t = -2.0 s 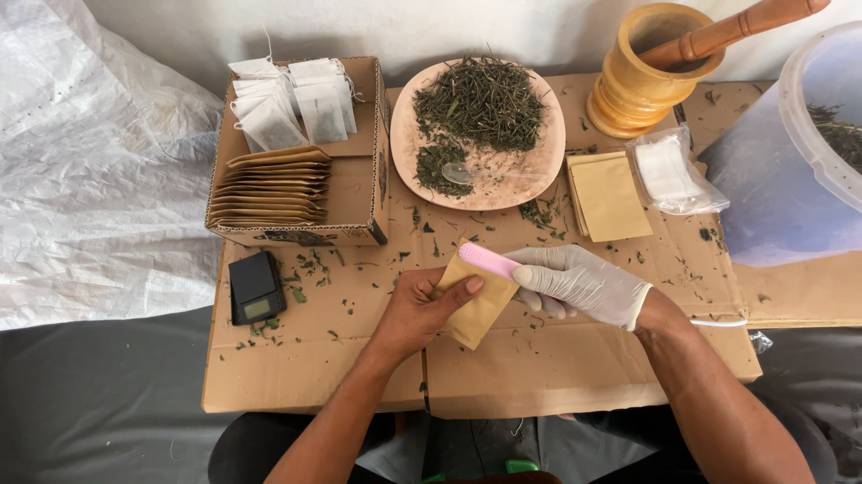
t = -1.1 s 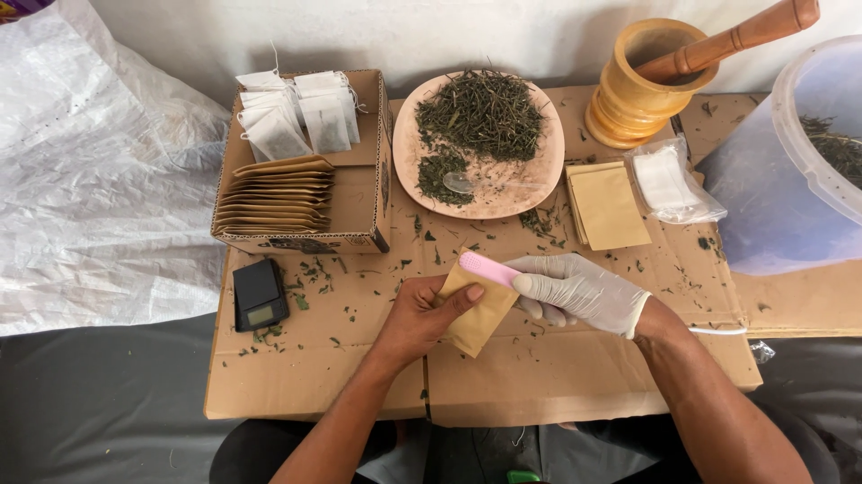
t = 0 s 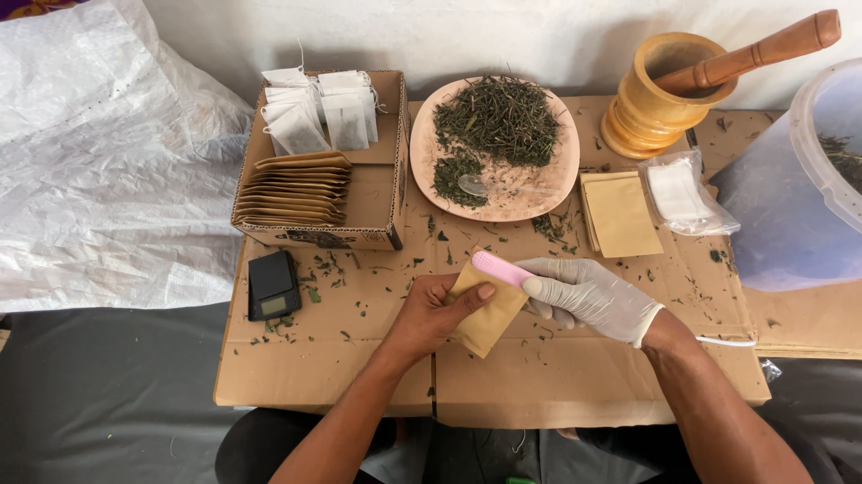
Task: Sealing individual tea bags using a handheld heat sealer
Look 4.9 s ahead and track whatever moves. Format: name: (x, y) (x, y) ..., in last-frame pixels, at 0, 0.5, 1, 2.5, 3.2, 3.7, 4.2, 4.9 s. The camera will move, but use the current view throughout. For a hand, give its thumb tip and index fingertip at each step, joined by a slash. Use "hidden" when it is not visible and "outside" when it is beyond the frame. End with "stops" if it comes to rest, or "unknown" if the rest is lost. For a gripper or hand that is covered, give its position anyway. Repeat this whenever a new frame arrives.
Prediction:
brown paper pouch: (486, 308) (482, 312) (478, 308) (380, 143) (384, 156) (389, 139) (382, 132) hidden
left hand: (492, 288)/(486, 311) (492, 290)/(487, 313) (487, 287)/(485, 305) (379, 151)/(374, 150) (391, 152)/(388, 146) (391, 131)/(387, 140) (386, 134)/(383, 150) (359, 142)/(345, 159)
right hand: (519, 287)/(502, 270) (517, 289)/(503, 267) (513, 287)/(504, 259) (517, 297)/(524, 251) stops

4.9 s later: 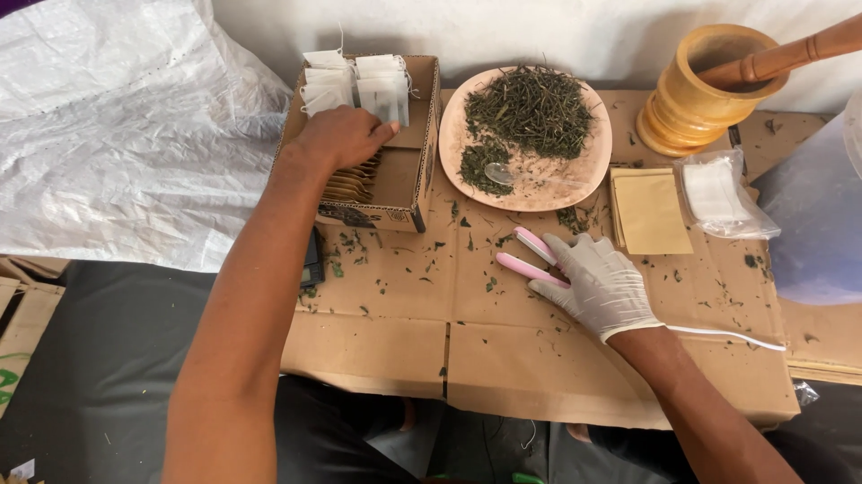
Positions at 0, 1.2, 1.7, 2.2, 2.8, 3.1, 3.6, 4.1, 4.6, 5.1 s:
white tea bag: hidden hidden hidden hidden hidden hidden hidden hidden (363, 72) (456, 127)
left hand: (390, 126)/(376, 143) (346, 94)/(337, 127) (453, 300)/(446, 305) (460, 278)/(449, 283) (415, 229)/(421, 226) (347, 98)/(345, 98) (380, 101)/(353, 96) (352, 96)/(350, 101) (349, 64)/(347, 79) (427, 110)/(429, 116)
right hand: (536, 286)/(547, 241) (533, 284)/(546, 247) (533, 281)/(551, 235) (547, 283)/(544, 252) (544, 288)/(550, 249) (542, 287)/(548, 247) (545, 282)/(553, 243) (544, 283)/(553, 245) (546, 283)/(554, 246) (598, 260)/(568, 247)

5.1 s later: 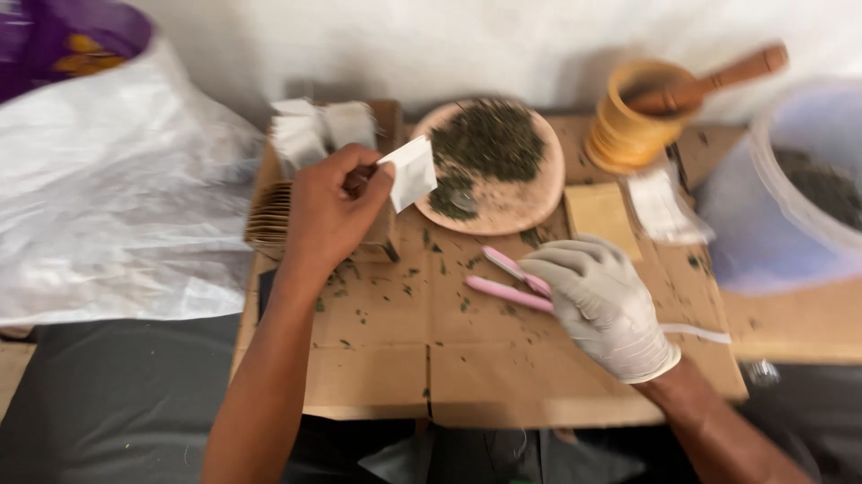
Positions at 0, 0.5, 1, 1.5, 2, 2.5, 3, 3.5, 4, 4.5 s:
white tea bag: (411, 173) (494, 269) (491, 283) (482, 275) (481, 279) (456, 267) (497, 295) (501, 299) (491, 290) (456, 269)
left hand: (383, 163)/(386, 166) (473, 255)/(482, 259) (487, 287)/(491, 262) (476, 271)/(462, 242) (471, 279)/(471, 272) (443, 270)/(443, 260) (486, 301)/(487, 292) (485, 304)/(488, 296) (472, 292)/(478, 282) (440, 274)/(445, 262)
right hand: (548, 276)/(521, 268) (506, 262)/(503, 232) (498, 266)/(491, 264) (519, 255)/(503, 256) (510, 270)/(508, 253) (517, 315)/(521, 268) (507, 287)/(512, 275) (526, 278)/(523, 274) (533, 280)/(535, 268) (518, 308)/(526, 267)

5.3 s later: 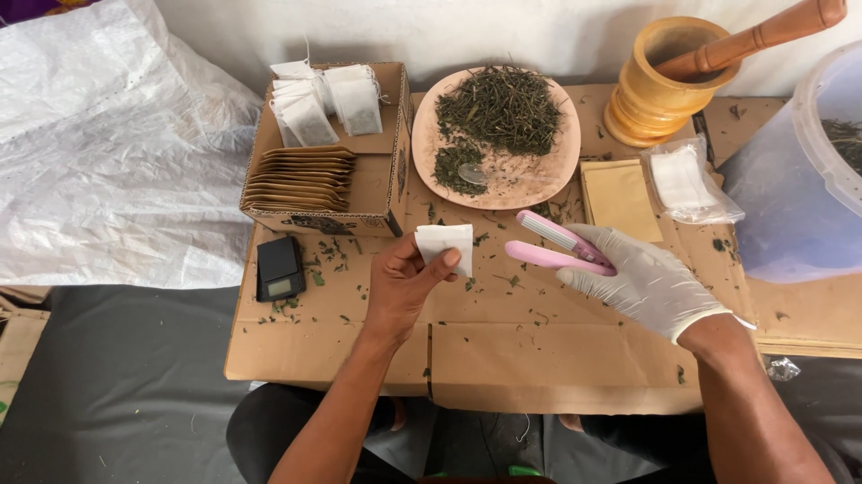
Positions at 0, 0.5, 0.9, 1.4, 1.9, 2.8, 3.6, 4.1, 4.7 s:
pink handheld heat sealer: (566, 249) (546, 258) (548, 254) (565, 263) (529, 277) (526, 266) stops
white tea bag: (446, 250) (441, 241) (444, 242) (466, 255) (503, 286) stops
left hand: (452, 257)/(454, 235) (452, 245)/(455, 237) (451, 250)/(445, 233) (468, 268)/(475, 249) (502, 291)/(506, 277) (500, 296)/(505, 280) (504, 292)/(508, 283) (500, 291)/(503, 281) (500, 290)/(504, 275)
right hand: (564, 274)/(557, 233) (539, 283)/(550, 241) (543, 280)/(553, 237) (565, 292)/(558, 233) (517, 302)/(519, 259) (521, 278)/(521, 257) (530, 273)/(521, 263) stops

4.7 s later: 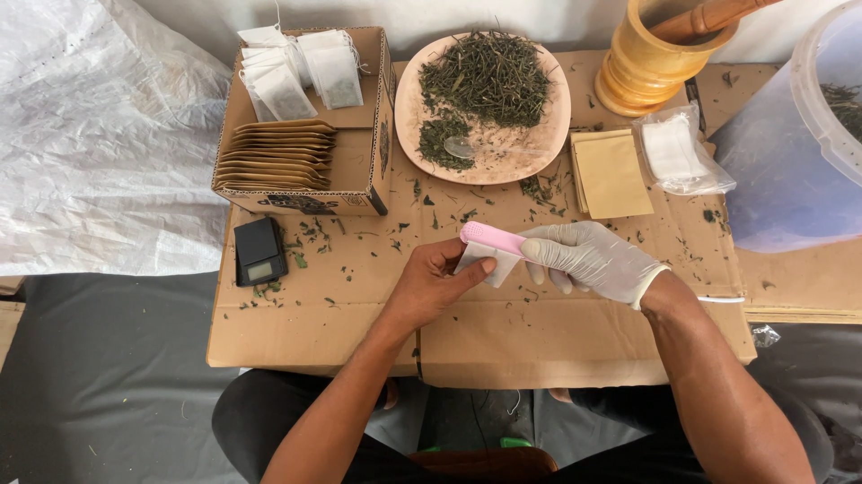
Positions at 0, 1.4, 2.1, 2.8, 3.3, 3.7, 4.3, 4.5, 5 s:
left hand: (488, 267)/(491, 253) (486, 253)/(488, 232) (485, 259)/(485, 220) (483, 258)/(482, 222) (481, 255)/(479, 233) (485, 253)/(484, 245) (484, 253)/(482, 250) stops
right hand: (523, 251)/(511, 243) (511, 263)/(515, 226) (512, 267)/(515, 236) (505, 258)/(504, 229) (504, 252)/(509, 225) (509, 239)/(500, 232) (519, 234)/(504, 238) stops

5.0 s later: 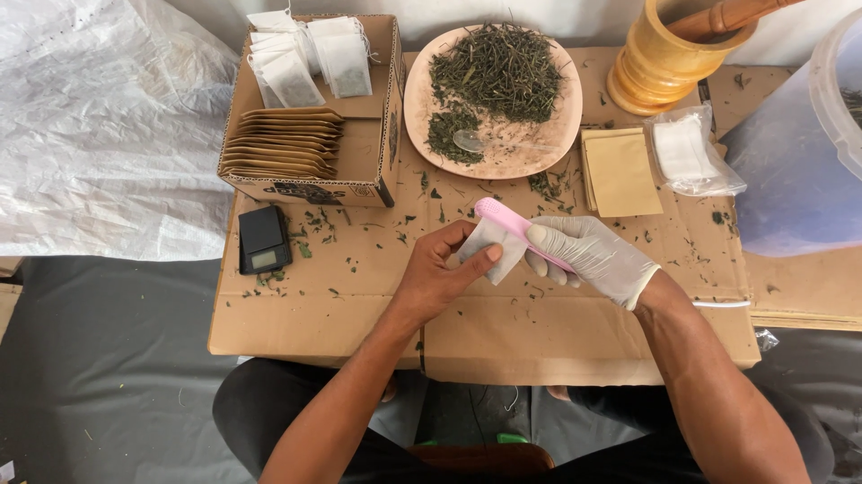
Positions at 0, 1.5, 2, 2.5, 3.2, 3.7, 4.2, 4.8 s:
left hand: (500, 250)/(494, 249) (501, 251)/(494, 255) (499, 250)/(492, 254) (491, 239)/(491, 244) (484, 229)/(492, 220) (478, 228)/(491, 226) (473, 232)/(487, 238) (487, 243)/(492, 230)
right hand: (530, 230)/(514, 232) (529, 239)/(511, 241) (529, 238)/(514, 245) (523, 232)/(520, 214) (519, 235)/(527, 203) (511, 239)/(521, 207) (506, 243)/(514, 212) (504, 248)/(507, 217)

